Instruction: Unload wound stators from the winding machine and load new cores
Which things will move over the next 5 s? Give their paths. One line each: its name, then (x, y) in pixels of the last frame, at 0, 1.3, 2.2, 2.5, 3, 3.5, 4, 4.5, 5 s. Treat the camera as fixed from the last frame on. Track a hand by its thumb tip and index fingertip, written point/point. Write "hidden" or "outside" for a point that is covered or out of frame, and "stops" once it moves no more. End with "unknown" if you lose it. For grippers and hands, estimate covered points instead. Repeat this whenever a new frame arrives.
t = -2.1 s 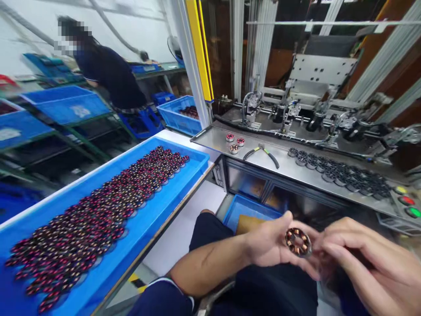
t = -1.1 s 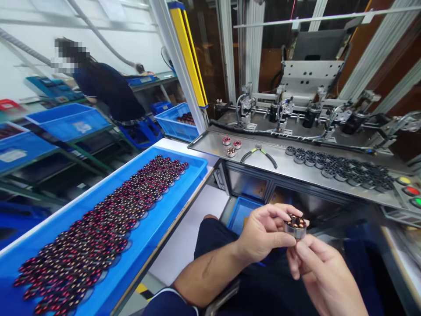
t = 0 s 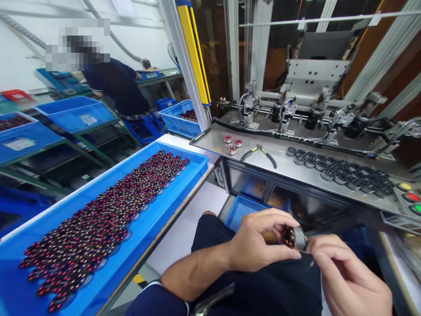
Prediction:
copper-wound stator: (295, 238) (286, 244) (220, 216) (217, 209) (231, 209) (247, 216) (251, 217) (251, 219) (247, 221)
green and black wire cutters: (259, 152) (259, 152) (260, 148) (261, 163) (265, 193) (274, 256) (271, 251) (276, 256) (272, 254)
left hand: (306, 268)/(302, 230) (291, 263)/(297, 238) (230, 231)/(230, 205) (222, 226)/(228, 198) (235, 208)/(237, 201) (253, 226)/(254, 208) (257, 228)/(259, 209) (258, 229)/(259, 211) (252, 227)/(253, 218)
right hand: (312, 252)/(314, 262) (299, 254)/(293, 251) (262, 151)/(267, 151) unknown

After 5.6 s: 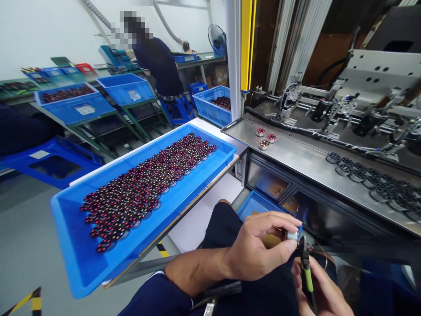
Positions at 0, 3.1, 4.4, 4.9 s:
copper-wound stator: (291, 235) (256, 220) hidden hidden
green and black wire cutters: (307, 269) (323, 180) (290, 150) (290, 150)
left hand: (297, 247)/(301, 236) (263, 241)/(260, 213) (173, 192)/(170, 176) (261, 126)/(260, 122)
right hand: (301, 286)/(307, 258) (315, 192)/(318, 171) unknown

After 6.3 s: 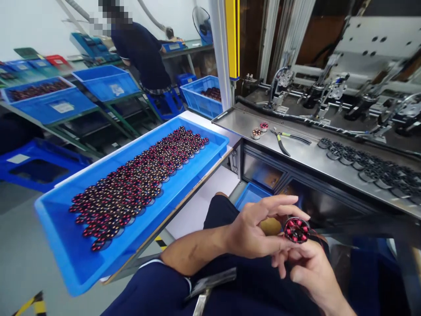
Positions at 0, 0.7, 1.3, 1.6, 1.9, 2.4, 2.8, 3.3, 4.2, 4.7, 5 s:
red-wound stator: (297, 231) (297, 233) (299, 223) (298, 228) (301, 232) (300, 237) (300, 238) (295, 229) (299, 236) (303, 239) (310, 247)
left hand: (298, 253)/(298, 199) (302, 261)/(303, 200) (308, 244)/(308, 210) (312, 250)/(312, 217) (314, 253)/(315, 219) (315, 255)/(316, 224) (312, 254)/(314, 225) (310, 254)/(308, 219) (313, 262)/(316, 228) (315, 269)/(320, 229) (324, 304)/(326, 246)
right hand: (290, 274)/(277, 258) (324, 244)/(307, 258) (304, 245)/(305, 270) (301, 244)/(304, 250) (320, 243)/(319, 254) (318, 235)/(313, 242) (313, 236)/(317, 236) (310, 240)/(312, 243) (317, 246)/(320, 253) (319, 254)/(331, 247) (323, 272)/(322, 267)

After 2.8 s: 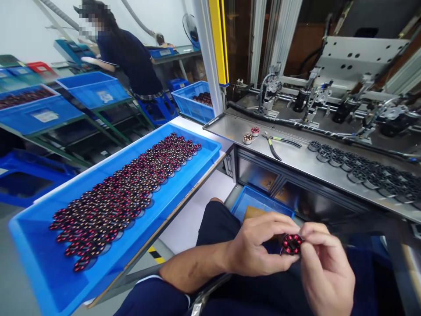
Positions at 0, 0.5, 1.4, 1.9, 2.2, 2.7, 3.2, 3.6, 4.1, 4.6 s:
red-wound stator: (292, 245) (287, 236) (291, 244) (295, 247) (301, 258) (306, 255) (303, 241) (299, 236) (304, 250) (304, 246)
left hand: (303, 262)/(303, 233) (300, 263)/(298, 226) (303, 272)/(306, 236) (305, 279)/(310, 237) outside/(316, 254) (328, 314)/(317, 242) outside/(308, 231) (286, 248)/(308, 230) (294, 247)/(305, 246) (313, 289)/(304, 230)
right hand: (304, 243)/(308, 243) (301, 247)/(303, 251) (307, 255)/(309, 262) (309, 262)/(320, 256) (312, 284)/(310, 279) (321, 272)/(318, 272) (318, 251)/(314, 255) (318, 244)/(314, 251) (326, 260)/(319, 259) (310, 235)/(304, 250)

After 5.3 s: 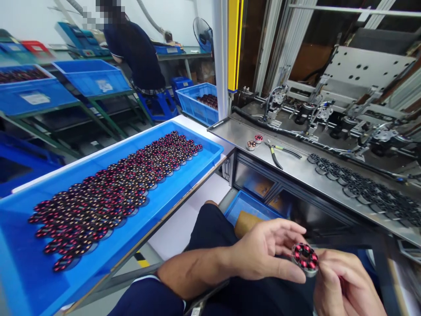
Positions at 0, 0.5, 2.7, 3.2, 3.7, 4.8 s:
red-wound stator: (305, 259) (304, 251) (296, 262) (299, 267) (292, 242) (298, 248)
left hand: (306, 298)/(309, 240) (314, 288)/(306, 238) (292, 302)/(313, 263) (287, 268)/(312, 279) (300, 274)/(292, 237) (311, 280)/(306, 236)
right hand: (321, 266)/(315, 266) (314, 262)/(333, 238) unknown

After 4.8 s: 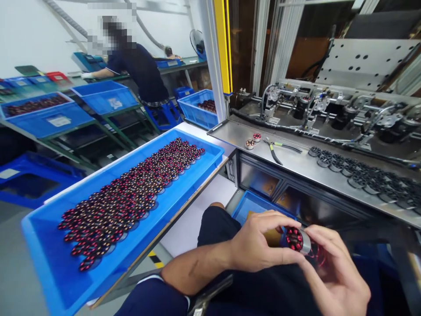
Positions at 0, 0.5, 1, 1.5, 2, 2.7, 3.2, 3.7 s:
red-wound stator: (297, 241) (297, 244) (292, 244) (279, 255) (238, 208) (262, 208) (277, 223) (276, 225)
green and black wire cutters: hidden hidden hidden hidden (275, 146) (282, 190) (293, 260) (293, 260)
left hand: (310, 270)/(305, 228) (303, 270)/(304, 234) (301, 265)/(306, 237) (281, 278)/(293, 253) (244, 215)/(247, 199) (269, 217)/(268, 202) (287, 238)/(283, 214) (286, 239)/(285, 218)
right hand: (300, 256)/(307, 238) (316, 250)/(317, 260) (331, 256)/(331, 258) (307, 230)/(316, 245) (272, 155)/(277, 147) unknown

